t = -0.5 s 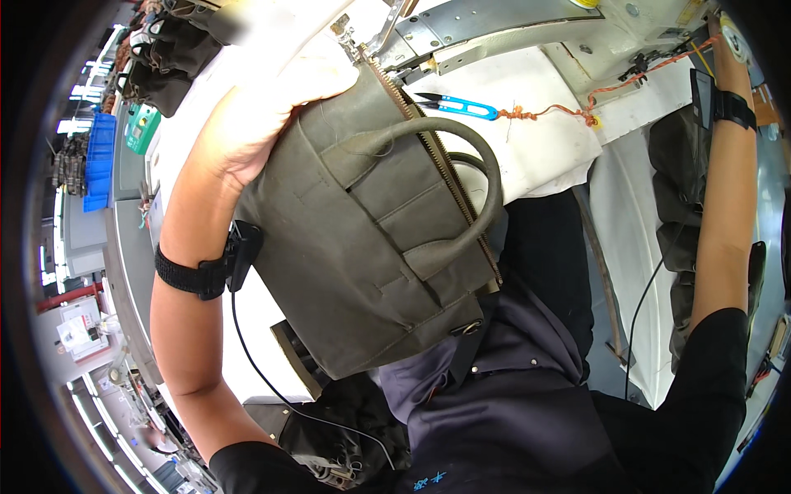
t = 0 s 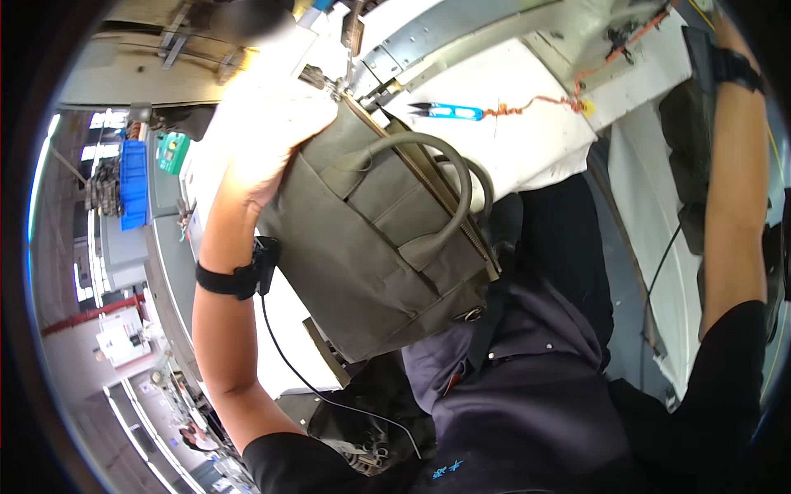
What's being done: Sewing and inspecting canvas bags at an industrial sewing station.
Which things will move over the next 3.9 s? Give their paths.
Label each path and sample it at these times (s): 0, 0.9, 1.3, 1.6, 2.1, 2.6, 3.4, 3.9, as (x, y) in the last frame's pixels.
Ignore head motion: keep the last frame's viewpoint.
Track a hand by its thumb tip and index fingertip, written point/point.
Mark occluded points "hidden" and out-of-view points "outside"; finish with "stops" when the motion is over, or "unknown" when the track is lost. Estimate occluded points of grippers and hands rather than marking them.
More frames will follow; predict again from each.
olive canvas bag with zipper and handles: (377, 232) (384, 246) (376, 244) (376, 249) (375, 243) (366, 237) (360, 230) (349, 244)
left hand: (317, 113)/(321, 100) (321, 115)/(316, 102) (317, 121)/(317, 107) (330, 126)/(327, 103) (343, 133)/(330, 109) (346, 127)/(330, 97) (313, 178)/(291, 128) (457, 271)/(432, 257)

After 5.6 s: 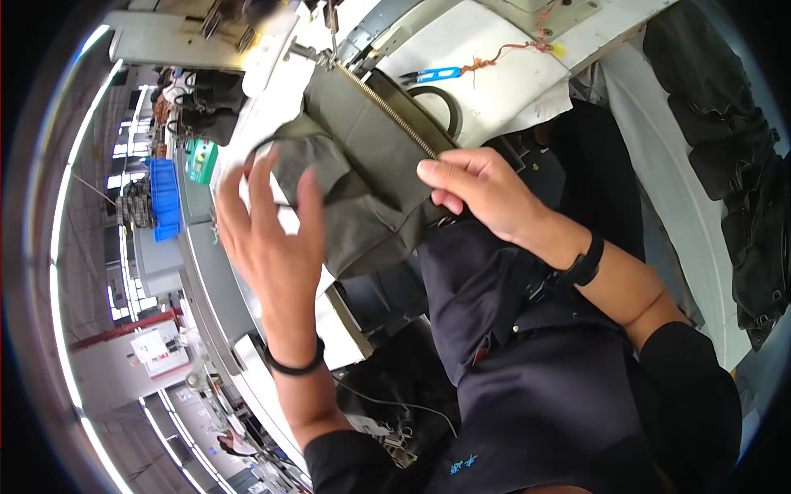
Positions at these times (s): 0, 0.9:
olive canvas bag with zipper and handles: (365, 173) (336, 139)
left hand: (299, 173)/(274, 153) (400, 175)/(379, 131)

